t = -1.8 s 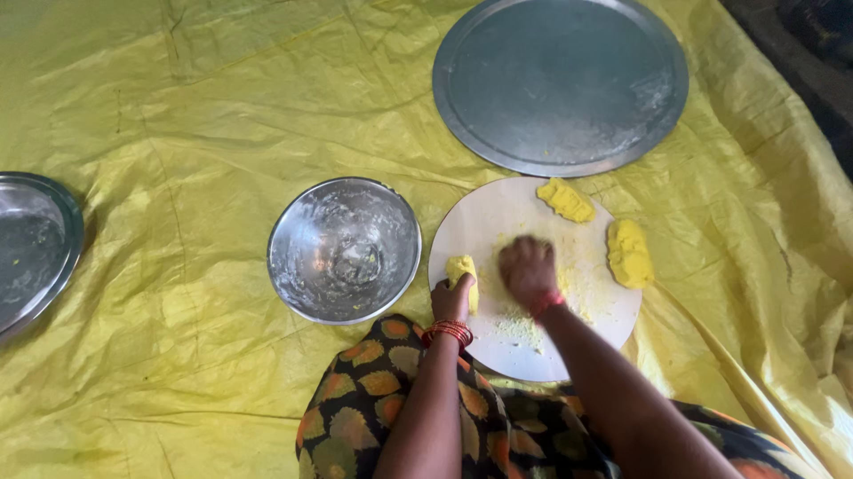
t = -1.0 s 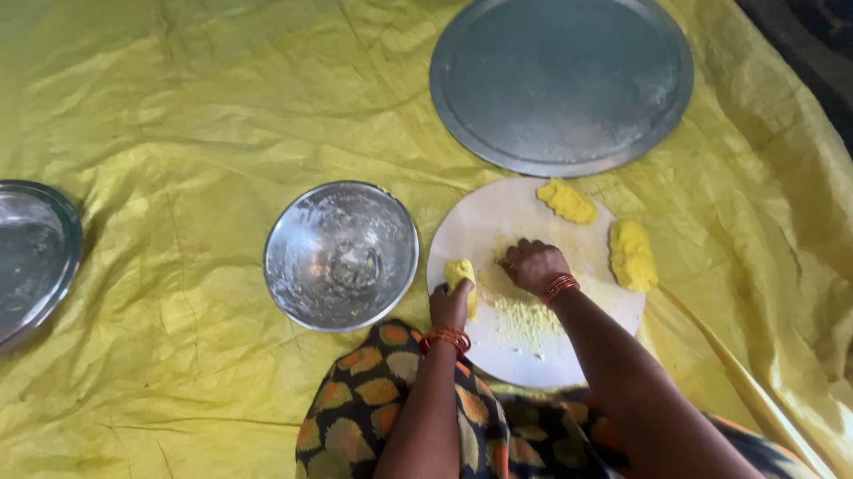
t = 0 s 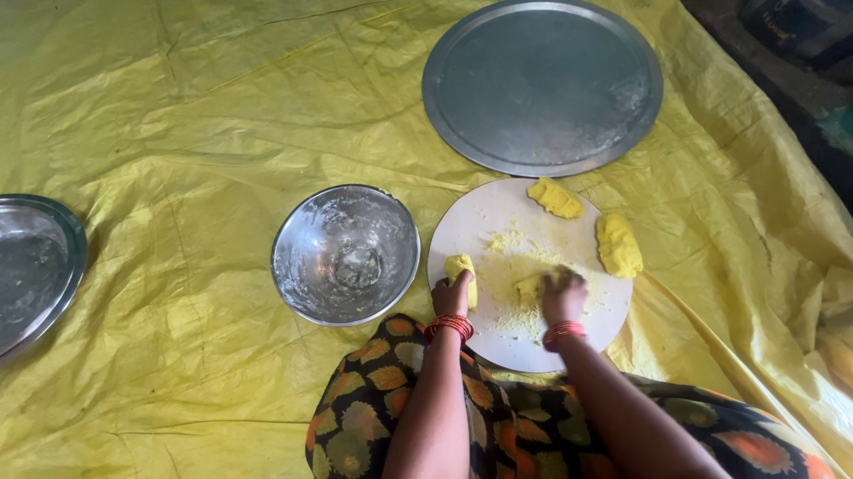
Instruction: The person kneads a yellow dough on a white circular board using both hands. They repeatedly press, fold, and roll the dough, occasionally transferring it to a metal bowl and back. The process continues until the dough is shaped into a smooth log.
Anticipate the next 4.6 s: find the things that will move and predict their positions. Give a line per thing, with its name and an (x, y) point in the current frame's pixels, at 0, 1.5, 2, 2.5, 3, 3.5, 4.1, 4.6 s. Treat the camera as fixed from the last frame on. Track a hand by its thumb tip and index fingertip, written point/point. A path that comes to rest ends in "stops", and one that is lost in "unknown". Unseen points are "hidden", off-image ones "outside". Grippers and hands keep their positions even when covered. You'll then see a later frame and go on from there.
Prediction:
yellow dough lump: (541, 287) (534, 293) (541, 281) (530, 270) (525, 273) (527, 268) (514, 256) (521, 249)
left hand: (469, 271)/(456, 280) (472, 266)/(468, 277) (478, 266)/(478, 282) (543, 290)/(501, 269) (495, 270)/(478, 259) (490, 310)/(462, 273) (476, 311)/(466, 303) (481, 309)/(471, 299)
right hand: (544, 272)/(558, 266) (553, 269)/(554, 262) (524, 281)/(534, 298) (565, 241)/(566, 234) (532, 275)/(531, 265) (502, 289)/(513, 257) (484, 279)/(498, 249) (490, 267)/(510, 245)

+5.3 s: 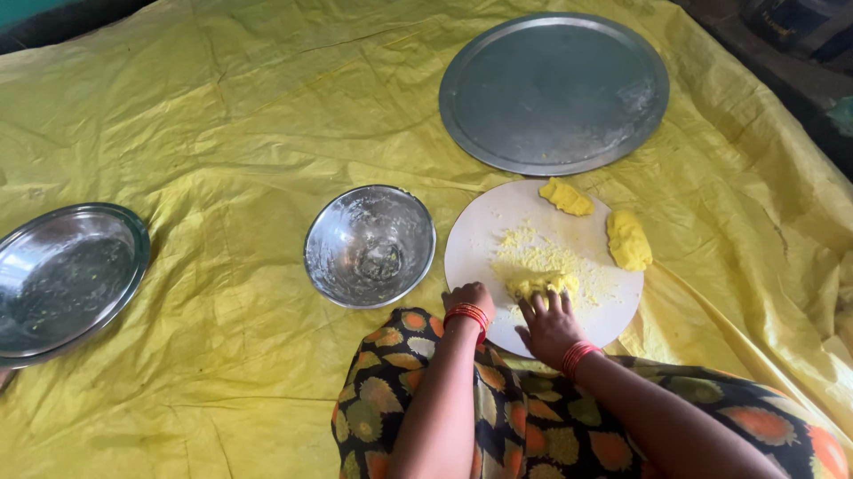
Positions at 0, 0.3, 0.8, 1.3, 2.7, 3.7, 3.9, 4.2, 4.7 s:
yellow dough lump: (542, 285) (538, 287) (525, 282) (523, 285) (522, 281) (522, 269) (502, 245) (494, 223) (496, 256)
left hand: (483, 303)/(478, 299) (505, 332)/(503, 342) (479, 285)/(476, 292) (500, 294)/(498, 278) (487, 299)/(474, 291) (493, 299)/(478, 297) (486, 319)/(474, 301) (486, 312)/(472, 297) (482, 301)/(467, 282)
right hand: (516, 327)/(522, 296) (535, 293)/(531, 283) (535, 278)/(524, 254) (523, 309)/(524, 261) (530, 308)/(514, 273) (499, 297)/(500, 270) (478, 261)/(479, 236) (471, 206)/(487, 182) (483, 263)/(484, 246)

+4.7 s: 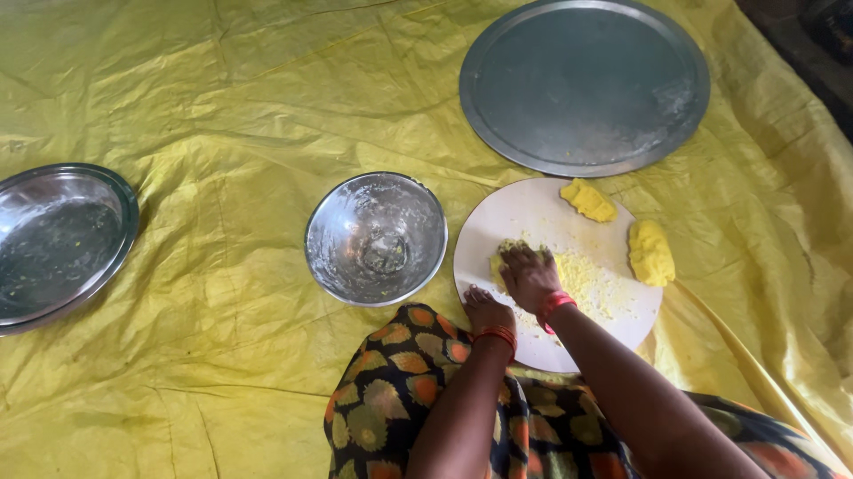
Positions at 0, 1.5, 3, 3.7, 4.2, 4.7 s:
yellow dough lump: (516, 265) (538, 296) (587, 287) (573, 299) (570, 297) (536, 279)
left hand: (493, 308)/(480, 286) (521, 270)/(500, 266) (489, 338)/(475, 305) (553, 332)/(552, 337) (509, 308)/(496, 281) (504, 306)/(494, 297)
right hand: (502, 271)/(503, 253) (585, 251)/(579, 243) (555, 295)/(579, 274) (578, 316)/(575, 296) (571, 286)/(593, 265) (506, 300)/(517, 263)

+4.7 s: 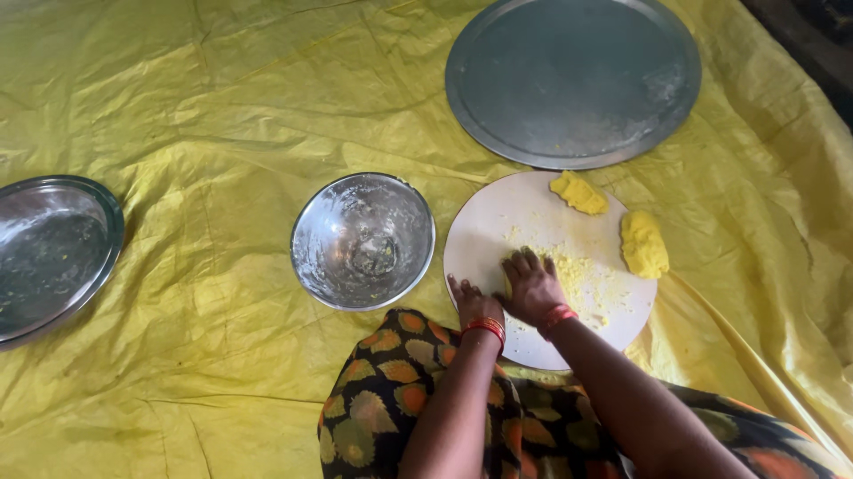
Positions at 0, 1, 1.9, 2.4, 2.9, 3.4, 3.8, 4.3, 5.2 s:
yellow dough lump: (525, 275) (548, 299) (528, 238) (548, 288) (566, 270) (564, 275) (554, 271) (565, 246) (572, 304)
left hand: (495, 303)/(485, 295) (494, 314)/(487, 297) (483, 307)/(481, 294) (491, 308)/(485, 298) (485, 316)/(482, 297) (488, 318)/(482, 299) (494, 314)/(482, 302) (492, 314)/(484, 299) (510, 316)/(497, 276)
right hand: (496, 298)/(506, 260) (535, 350)/(539, 313) (498, 244)/(519, 232) (537, 319)/(537, 287) (570, 300)/(556, 289) (533, 284)/(542, 254) (516, 289)/(527, 255) (520, 246)/(541, 238) (620, 274)/(617, 262)

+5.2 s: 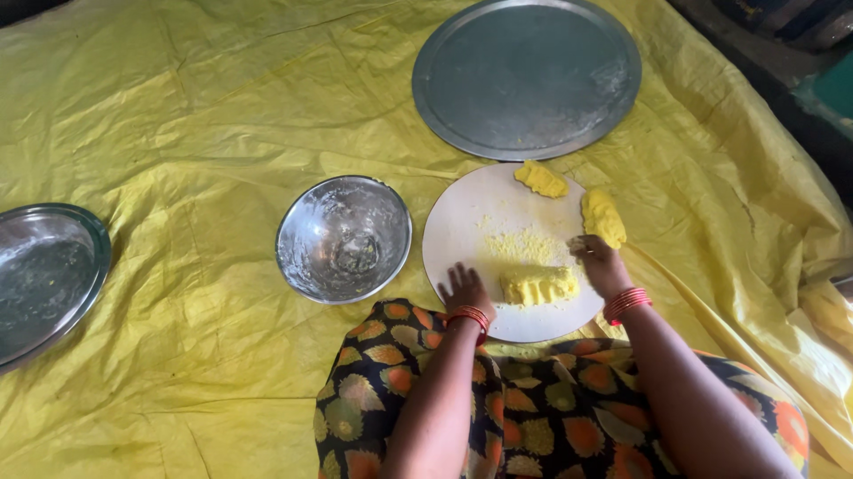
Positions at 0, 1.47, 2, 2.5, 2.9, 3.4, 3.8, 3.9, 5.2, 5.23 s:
yellow dough lump: (538, 285) (537, 284) (549, 253) (509, 301) (481, 294) (494, 234) (487, 214) (501, 214) (545, 246) (549, 242)
left hand: (483, 302)/(468, 266) (488, 302)/(468, 261) (476, 308)/(456, 274) (452, 269)/(439, 253) (459, 262)/(446, 246) (466, 262)/(450, 243) (468, 263)/(451, 243) (468, 261)/(450, 241) (503, 263)/(489, 236) (501, 262)/(488, 236)
right hand: (577, 252)/(574, 242) (517, 310)/(518, 264) (531, 269)/(542, 240) (490, 326)/(491, 286) (467, 316)/(466, 275) (470, 243)/(488, 215) (464, 230)/(479, 201) (476, 229)/(493, 199) (521, 253)/(546, 226) (524, 252)/(548, 225)

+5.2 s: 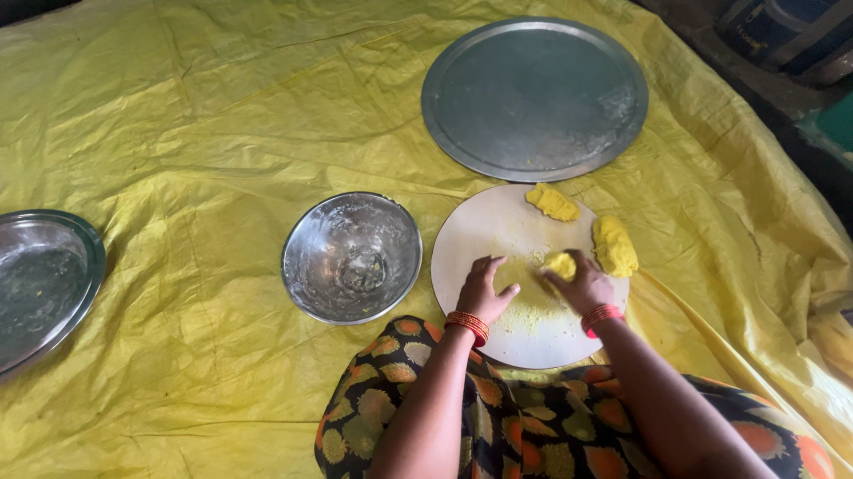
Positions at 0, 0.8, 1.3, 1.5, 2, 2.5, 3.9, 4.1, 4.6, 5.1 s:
yellow dough lump: (561, 269) (534, 287) (541, 282) (543, 284) (528, 276) (532, 288) (553, 301) (565, 280) (544, 277) (532, 271)
left hand: (515, 289)/(500, 262) (517, 307)/(496, 287) (539, 349)/(538, 342) (503, 337)/(499, 340) (489, 348)/(486, 344) (492, 349)/(489, 344) (500, 353)/(497, 348) (497, 351)/(495, 346) (499, 347)/(495, 345) (497, 357)/(493, 352)
right hand: (537, 280)/(561, 252) (571, 256)/(571, 248) (514, 288)/(529, 262) (510, 308)/(529, 268) (495, 283)/(511, 261) (503, 292)/(522, 272) (521, 321)/(538, 301) (528, 307)/(552, 274) (538, 299)/(542, 292) (508, 279)/(512, 256)

